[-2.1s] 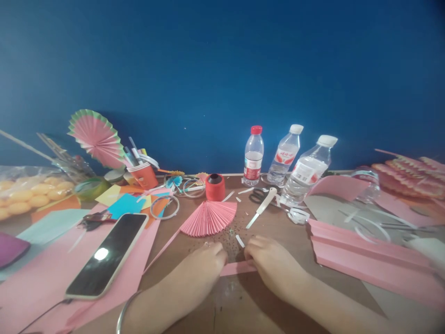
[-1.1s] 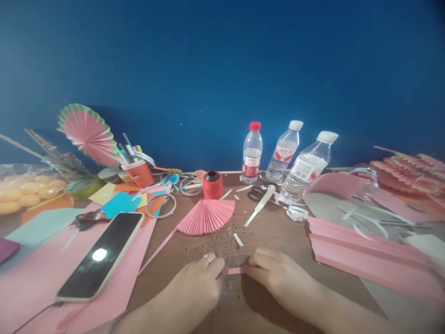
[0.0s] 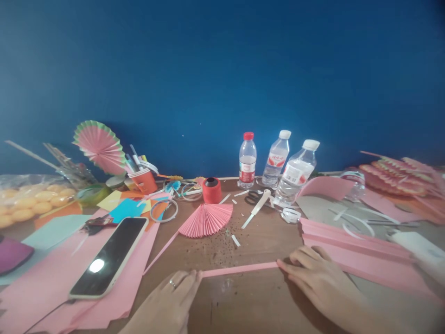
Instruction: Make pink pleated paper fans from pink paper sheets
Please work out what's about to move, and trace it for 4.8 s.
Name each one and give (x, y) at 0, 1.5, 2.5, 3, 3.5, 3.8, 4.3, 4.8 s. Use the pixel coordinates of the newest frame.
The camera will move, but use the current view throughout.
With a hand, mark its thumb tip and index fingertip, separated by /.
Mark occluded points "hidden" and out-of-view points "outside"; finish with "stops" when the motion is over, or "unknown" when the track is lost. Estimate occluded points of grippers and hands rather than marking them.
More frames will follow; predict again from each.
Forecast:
folded pink paper strip: (239, 269) (225, 278) stops
thin white tape roll: (164, 211) hidden (207, 217) (208, 218) (206, 226) (202, 216) (199, 202) (208, 209)
right hand: (293, 272)/(280, 266) (218, 255)/(202, 246) (214, 224)/(208, 203) (212, 222)/(211, 232) (217, 225)/(206, 213) (225, 223)/(211, 209) (226, 236)/(223, 217) (228, 229)/(227, 206)

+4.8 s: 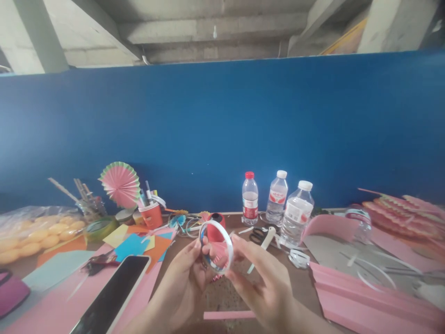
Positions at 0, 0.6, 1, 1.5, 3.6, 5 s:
thin white tape roll: (216, 247) (215, 245) (216, 269) (214, 258) (171, 246) (171, 246)
pink pleated paper fan: (216, 263) (216, 263) (216, 263) (216, 263) (212, 260) (211, 271)
piece of white tape: hidden hidden hidden (253, 258) (251, 258) (234, 270)
left hand: (205, 242)/(209, 242) (223, 270)/(226, 252) (217, 269)/(216, 285) (208, 265)/(206, 280) (207, 255)/(203, 240) (188, 246)/(206, 229)
right hand: (235, 269)/(233, 244) (226, 254)/(237, 252) (228, 262)/(240, 253) (234, 254)/(233, 229) (245, 239)/(240, 226) (240, 252)/(231, 246)

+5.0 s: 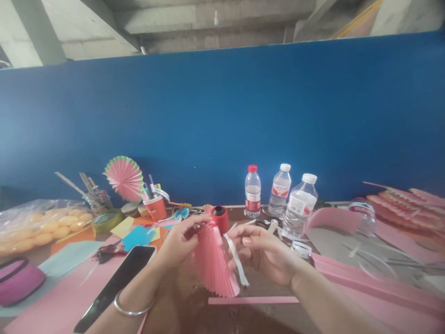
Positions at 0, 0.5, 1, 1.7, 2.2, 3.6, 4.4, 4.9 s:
folded pink paper strip: (253, 301) (253, 301) (221, 260) (238, 295) hidden (231, 281) (227, 274) (227, 278)
pink pleated paper fan: (214, 260) (207, 259) (201, 258) stops
piece of white tape: (236, 260) (238, 267) (237, 263) (235, 266) (235, 268) (234, 281) (221, 261) (221, 262)
right hand: (243, 243)/(233, 237) (232, 258)/(231, 256) (237, 258)/(226, 243) (227, 250)/(233, 254) (231, 251)/(239, 266) (222, 257)/(231, 271) (217, 256)/(223, 260) (218, 258)/(227, 266)

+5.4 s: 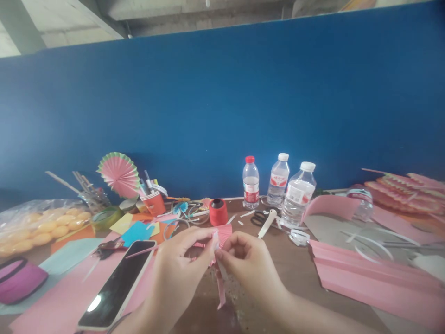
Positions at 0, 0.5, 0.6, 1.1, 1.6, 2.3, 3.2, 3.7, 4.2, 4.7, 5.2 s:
folded pink paper strip: hidden hidden (203, 275) hidden (213, 277) (209, 297) (217, 290) (222, 277) (217, 295) (218, 311) (218, 311)
thin white tape roll: (177, 230) (177, 230) (177, 230) (177, 230) (177, 230) (177, 230) (177, 230) (177, 230) (179, 225) (181, 220) (211, 221)
piece of white tape: (219, 254) (188, 232) (189, 236) (214, 227) (222, 249) (219, 256) (222, 256) (223, 253) (215, 272) (214, 293) (214, 293)
left hand: (213, 241)/(218, 238) (180, 223)/(177, 220) (186, 224)/(185, 221) (148, 231)/(151, 222) (135, 270)/(133, 250) (129, 263)/(125, 242) unknown
right hand: (216, 250)/(224, 259) (225, 269)/(223, 267) (228, 256)/(219, 255) (236, 242)/(240, 258) (236, 263)/(238, 276) (236, 266)/(238, 279) (236, 268)/(236, 278) (235, 268)/(234, 278) (234, 284)/(230, 292) (237, 281)/(230, 287) (226, 231)/(224, 231)

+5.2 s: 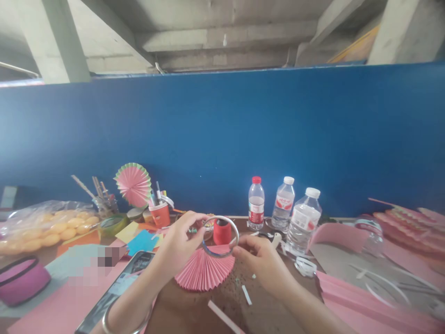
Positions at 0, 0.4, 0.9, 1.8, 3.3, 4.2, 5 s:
folded pink paper strip: (228, 319) (228, 319) (228, 319) (228, 319) (228, 319) (259, 332) (235, 274)
thin white tape roll: (220, 237) (224, 256) (234, 278) (228, 260) (229, 259) (198, 231) (173, 238)
piece of white tape: (218, 310) (218, 310) (218, 310) (218, 310) (218, 310) (222, 303) (230, 228)
left hand: (203, 227)/(210, 222) (216, 253)/(229, 240) (223, 258)/(230, 255) (229, 265)/(235, 261) (224, 273)/(223, 281) (194, 234)/(196, 227) (232, 261)/(234, 262)
right hand: (234, 248)/(231, 249) (231, 249)/(239, 265) (231, 258)/(233, 277) (245, 256)/(237, 256) (238, 265)/(236, 278) (248, 309)/(224, 282) (245, 256)/(250, 231)

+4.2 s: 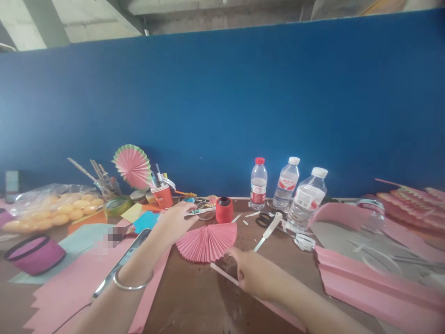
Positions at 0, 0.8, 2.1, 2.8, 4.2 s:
folded pink paper strip: (259, 298) (237, 251) (243, 225) (243, 226) (238, 253)
thin white tape roll: (199, 212) (173, 218) stops
piece of white tape: (224, 274) (231, 208) (240, 210) (240, 211) (246, 212)
left hand: (195, 215)/(197, 208) (233, 239)/(235, 239) (232, 246)/(240, 250) (232, 251)/(238, 252) (226, 253)/(241, 252)
right hand: (248, 279)/(225, 257) (246, 234)/(252, 210) (248, 238)/(255, 205) (249, 239)/(254, 208) (253, 234)/(251, 211)

